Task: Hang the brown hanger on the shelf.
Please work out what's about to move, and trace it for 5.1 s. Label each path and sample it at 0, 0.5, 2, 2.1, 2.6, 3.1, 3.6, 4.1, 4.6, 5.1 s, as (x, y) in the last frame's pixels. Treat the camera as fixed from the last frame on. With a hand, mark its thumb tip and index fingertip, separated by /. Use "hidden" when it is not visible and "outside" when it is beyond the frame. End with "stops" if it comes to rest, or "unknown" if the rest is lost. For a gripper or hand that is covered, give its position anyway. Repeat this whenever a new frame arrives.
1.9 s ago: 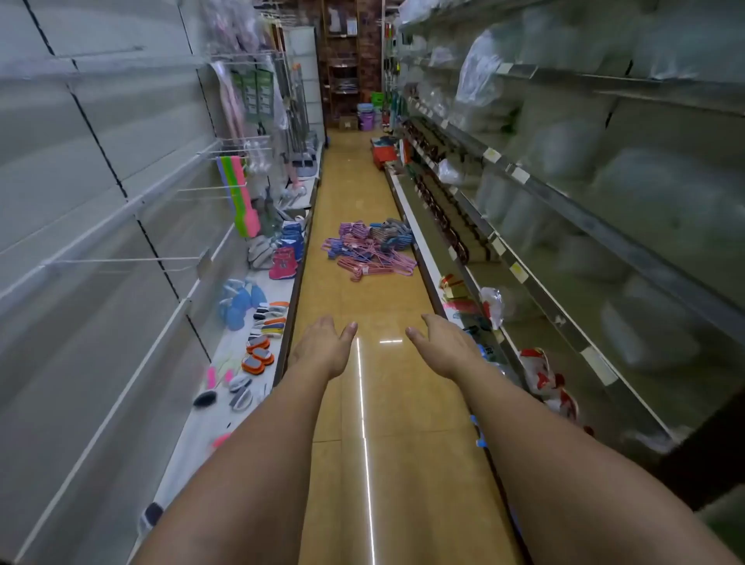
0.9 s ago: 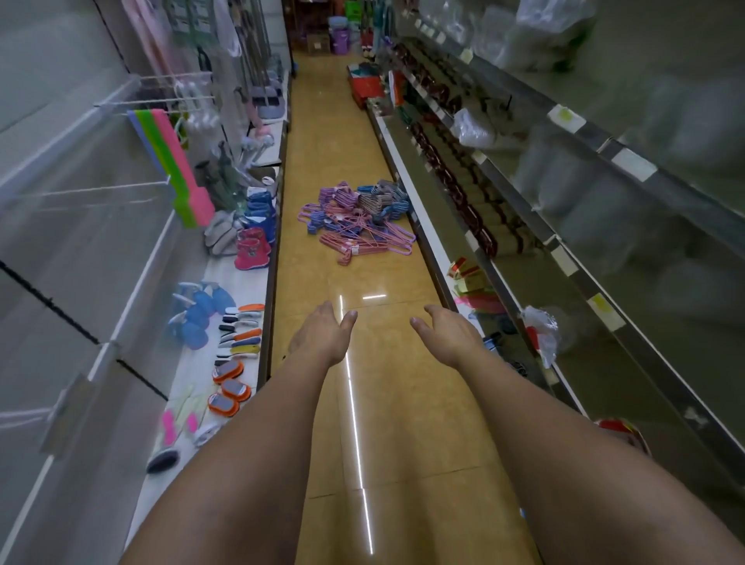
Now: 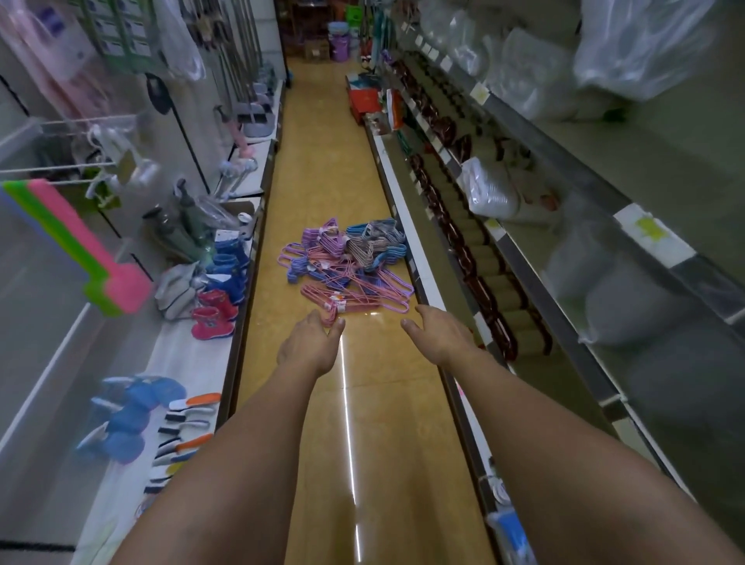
brown hanger bundle: (362, 256) (362, 256) (362, 256) (362, 256) (362, 256) (363, 260) (360, 257) (366, 247) (357, 192) (315, 168)
left hand: (340, 316)/(315, 308) (329, 224)/(313, 224) (348, 201)/(338, 205) (350, 211)/(343, 214) (357, 250)/(352, 250) (365, 254)/(359, 256) (359, 248)/(351, 253) (358, 238)/(354, 239) (334, 161)/(329, 159) (297, 148)/(300, 148)
right hand: (404, 316)/(417, 304) (375, 223)/(385, 228) (368, 194)/(371, 199) (368, 206)/(372, 211) (366, 251)/(374, 250) (365, 255)/(373, 254) (361, 254)/(361, 254) (363, 249)/(357, 246) (366, 178)/(372, 181) (327, 138)/(323, 139)

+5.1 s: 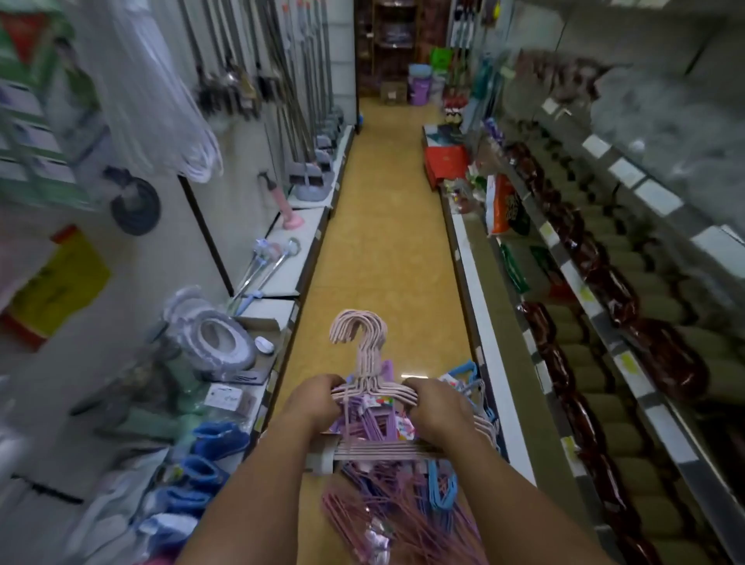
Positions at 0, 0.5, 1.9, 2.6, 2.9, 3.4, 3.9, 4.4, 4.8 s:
brown hanger bundle: (372, 402) (282, 418) hidden hidden hidden hidden hidden hidden hidden
left hand: (338, 407)/(345, 393) (241, 444)/(254, 429) unknown
right hand: (410, 400)/(399, 395) (319, 387)/(318, 377) unknown

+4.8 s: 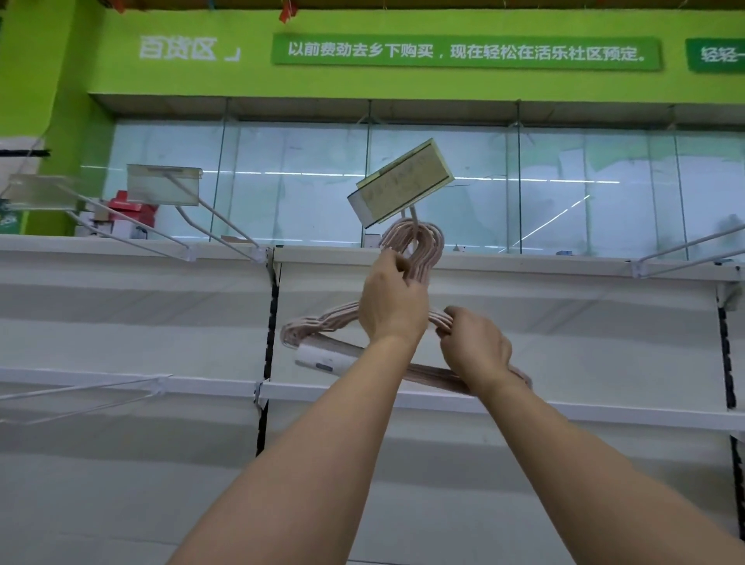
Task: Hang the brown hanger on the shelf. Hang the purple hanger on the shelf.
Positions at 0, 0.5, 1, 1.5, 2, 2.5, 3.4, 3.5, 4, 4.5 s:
brown hanger bundle: (407, 326) (419, 328) (424, 324) (419, 323) (428, 323) (419, 329) (421, 328) (421, 329) (418, 328) (428, 333)
display hook with yellowish price tag: (400, 185) (400, 185) (400, 185) (417, 186) (461, 159) (438, 196) (446, 185) stops
left hand: (405, 278)/(408, 263) (426, 295)/(398, 301) (428, 290)/(405, 294) (425, 231)/(417, 211) (421, 232)/(435, 217) (413, 243)/(428, 218) (407, 295)/(392, 319) (408, 297)/(393, 319) (427, 343)/(404, 313) outside
right hand: (451, 327)/(441, 325) (426, 312)/(432, 305) (432, 305)/(434, 299) (445, 322)/(430, 297) (452, 310)/(440, 294) (445, 320)/(433, 302) (457, 327)/(442, 308) (456, 328)/(451, 304) (491, 378)/(489, 349) outside

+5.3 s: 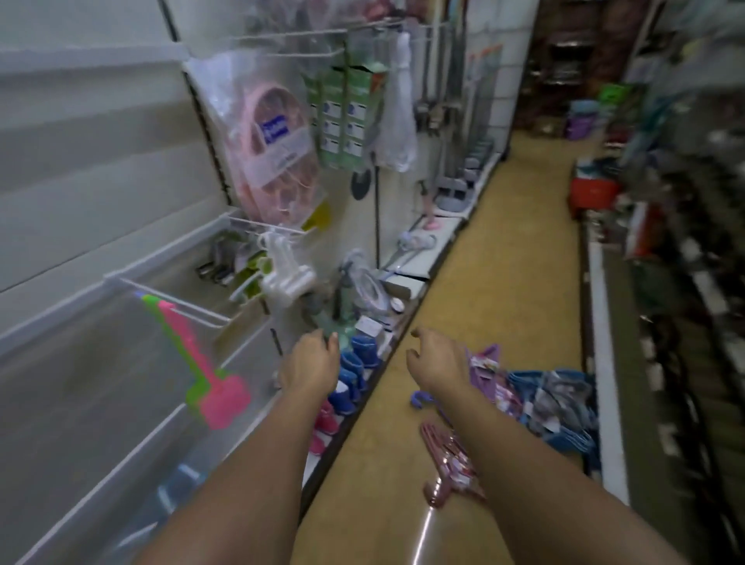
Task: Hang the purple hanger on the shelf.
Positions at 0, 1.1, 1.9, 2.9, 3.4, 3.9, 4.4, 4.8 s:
purple hanger bundle: (487, 370) (487, 370) (487, 370) (478, 366) (470, 365) (478, 350) (486, 310) (476, 296)
left hand: (330, 330)/(326, 344) (511, 318)/(501, 324) (480, 358)/(471, 359) (484, 385)/(463, 383) (462, 386)/(456, 386) (455, 369)/(454, 365) (443, 306)/(455, 292) (425, 289)/(430, 277)
right hand: (411, 342)/(411, 330) (562, 334)/(564, 331) (507, 366)/(510, 361) (486, 388)/(493, 387) (470, 385)/(474, 384) (488, 362)/(499, 350) (503, 309)/(508, 284) (482, 290)/(481, 282)

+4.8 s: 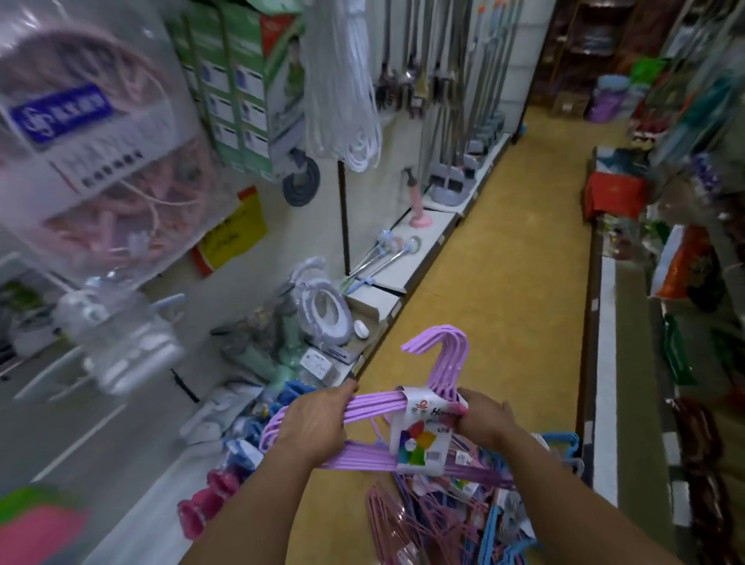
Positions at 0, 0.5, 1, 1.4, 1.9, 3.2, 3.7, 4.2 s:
purple hanger bundle: (425, 431) (363, 464) outside outside outside hidden hidden hidden
purple hanger bundle: hidden (387, 476) outside outside outside hidden hidden hidden
left hand: (338, 418)/(354, 389) (325, 448)/(324, 430) outside/(210, 553) outside unknown
right hand: (438, 416)/(444, 391) (392, 455)/(394, 436) (271, 561)/outside outside outside unknown

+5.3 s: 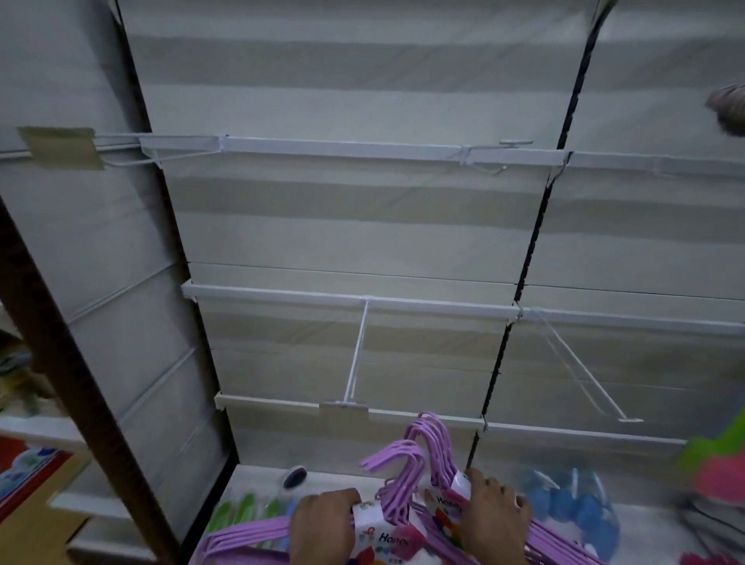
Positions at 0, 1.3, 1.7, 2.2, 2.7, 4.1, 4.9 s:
purple hanger bundle: (384, 536) (297, 503) (343, 434) (487, 357) (522, 319) (522, 278) (485, 267)
purple hanger bundle: (452, 507) (334, 430) (398, 360) (528, 300) (511, 239) (458, 242) (458, 242)
left hand: (356, 495)/(361, 483) (243, 462)/(270, 423) (294, 383)/(311, 369) (448, 316)/(452, 311) (485, 286)/(487, 282) (483, 245)/(492, 233) (450, 250)/(449, 226)
right hand: (450, 492)/(464, 460) (327, 436)/(323, 407) (404, 346)/(417, 325) (549, 272)/(551, 260) (545, 225)/(541, 211) (537, 198)/(539, 209) (495, 188)/(500, 171)

